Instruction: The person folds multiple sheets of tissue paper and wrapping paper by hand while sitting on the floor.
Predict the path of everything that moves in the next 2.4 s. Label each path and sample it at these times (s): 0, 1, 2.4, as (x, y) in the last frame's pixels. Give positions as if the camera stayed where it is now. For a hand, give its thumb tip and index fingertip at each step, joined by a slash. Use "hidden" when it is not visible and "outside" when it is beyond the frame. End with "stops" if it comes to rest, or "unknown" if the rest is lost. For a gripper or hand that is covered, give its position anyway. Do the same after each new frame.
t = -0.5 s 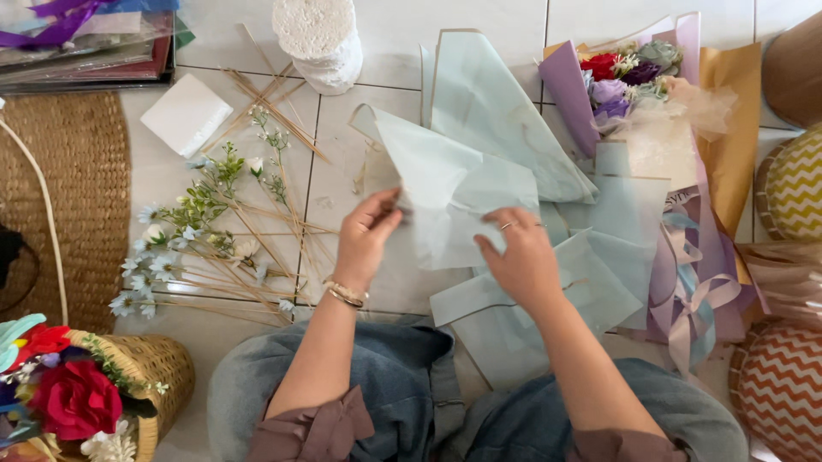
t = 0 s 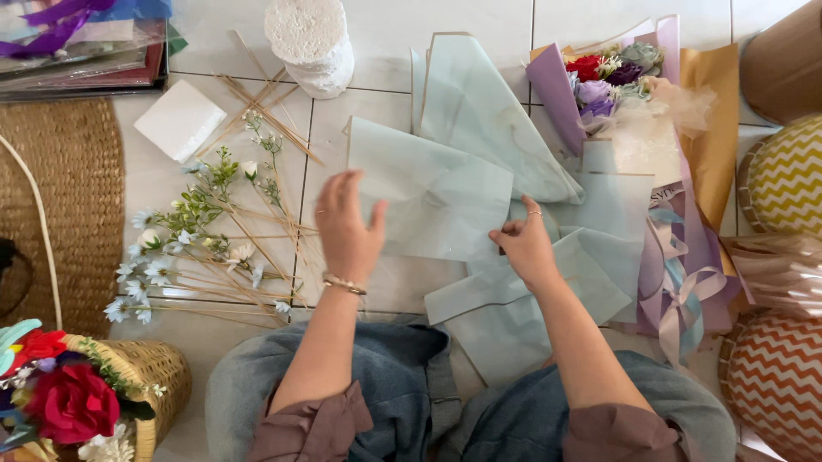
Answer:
small folded light blue paper: (430, 193) (331, 187) (418, 150)
large folded light blue wrapping paper: (485, 113) (633, 92) (619, 112)
left hand: (390, 212)/(366, 183) (296, 242)/(300, 231) (441, 264)/(444, 263)
right hand: (494, 241)/(527, 208) (657, 182)/(680, 171) (636, 206)/(659, 197)

